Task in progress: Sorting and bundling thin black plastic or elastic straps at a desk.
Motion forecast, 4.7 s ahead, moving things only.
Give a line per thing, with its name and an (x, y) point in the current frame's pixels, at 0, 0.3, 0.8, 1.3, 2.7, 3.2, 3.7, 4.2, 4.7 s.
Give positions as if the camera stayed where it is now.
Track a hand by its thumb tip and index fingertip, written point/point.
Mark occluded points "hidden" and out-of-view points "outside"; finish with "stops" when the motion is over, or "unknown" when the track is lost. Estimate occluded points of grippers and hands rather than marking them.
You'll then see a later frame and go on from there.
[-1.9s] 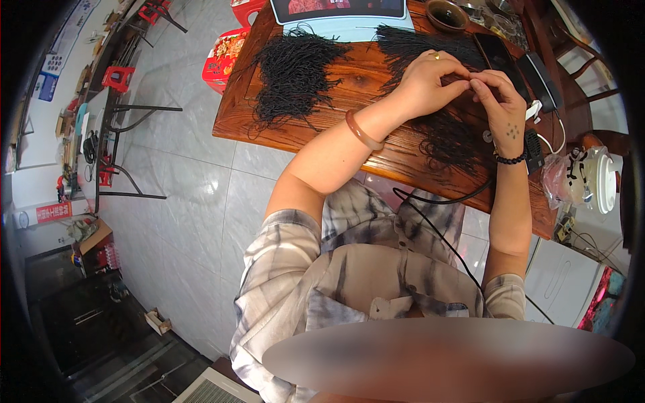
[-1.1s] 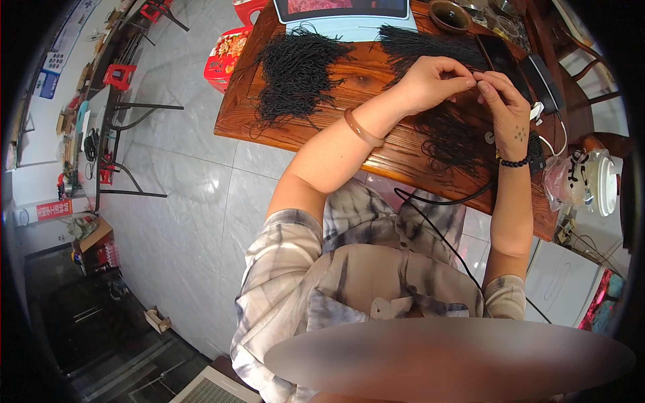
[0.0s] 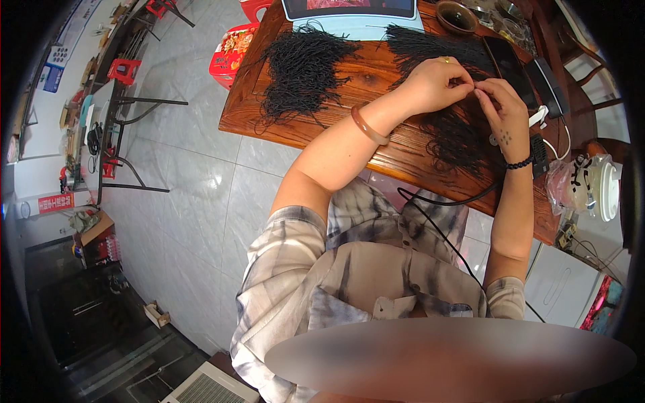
thin black cord: (474, 87) (476, 88) (481, 90) (473, 99) (478, 84) (485, 87) (487, 89) (483, 96) (471, 81)
left hand: (471, 91)/(468, 85) (469, 89)/(467, 84) (479, 99)/(476, 93) (468, 98)/(470, 95) (474, 86)/(471, 81) (472, 89)/(469, 89) (469, 88)/(465, 89) (480, 99)/(482, 99) (465, 83)/(467, 80)
right hand: (480, 92)/(481, 84) (481, 91)/(481, 86) (486, 85)/(479, 79) (478, 102)/(480, 100) (482, 89)/(480, 74) (498, 90)/(493, 84) (505, 93)/(500, 88) (487, 94)/(486, 85) (480, 89)/(480, 78)

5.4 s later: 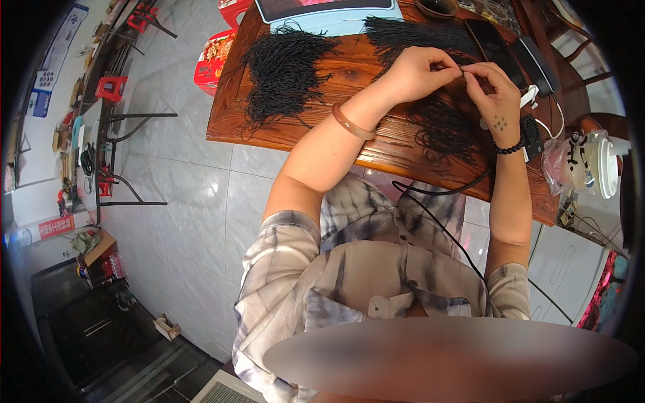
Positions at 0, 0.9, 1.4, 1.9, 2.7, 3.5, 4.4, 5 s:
thin black cord: (463, 73) (465, 81) (459, 123) (461, 121) hidden hidden hidden hidden
thin black cord: hidden hidden hidden hidden hidden (450, 63) (457, 71) (466, 66)
left hand: (456, 75)/(454, 71) (460, 85)/(453, 84) (455, 122)/(453, 115) (457, 118)/(458, 114) (430, 44)/(433, 45) (419, 58)/(420, 53) (456, 74)/(458, 63) (458, 62)/(462, 61)
right hand: (470, 74)/(468, 68) (469, 77)/(469, 73) (474, 73)/(472, 64) (472, 75)/(471, 65) (484, 81)/(486, 77) (473, 77)/(479, 77) (460, 73)/(466, 63) (472, 70)/(468, 47)

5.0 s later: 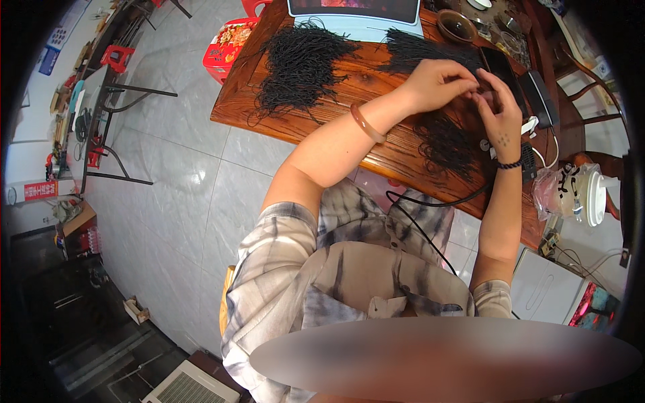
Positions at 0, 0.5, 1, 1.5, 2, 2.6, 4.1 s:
thin black cord: (477, 90) (471, 71) (481, 71) (483, 91) (480, 90) (478, 98) (487, 101)
left hand: (471, 85)/(474, 84) (452, 46)/(459, 50) (439, 34)/(443, 36) (473, 91)/(473, 86) (472, 90)/(471, 85) (474, 103)/(473, 97) (481, 105)/(486, 101)
right hand: (481, 94)/(482, 72) (493, 88)/(486, 80) (528, 91)/(523, 83) (500, 95)/(498, 89) (491, 96)/(486, 86) (482, 98)/(481, 90) (491, 100)/(489, 93)

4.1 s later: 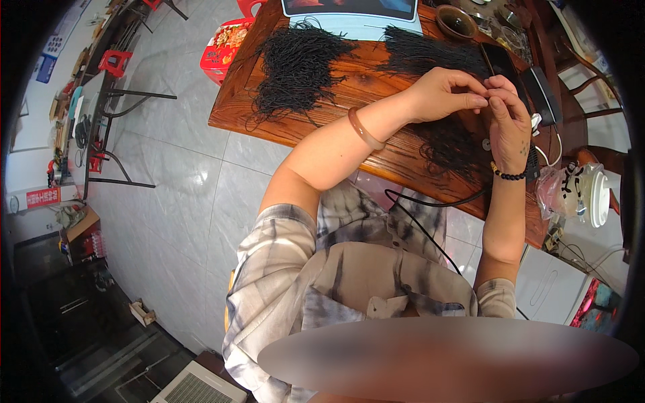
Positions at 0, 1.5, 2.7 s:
thin black cord: (488, 100) (477, 94) (471, 97)
left hand: (481, 104)/(486, 100) (469, 91)/(467, 88) (464, 94)/(466, 89)
right hand: (491, 99)/(489, 91) (484, 100)/(480, 99) (470, 102)/(468, 95)

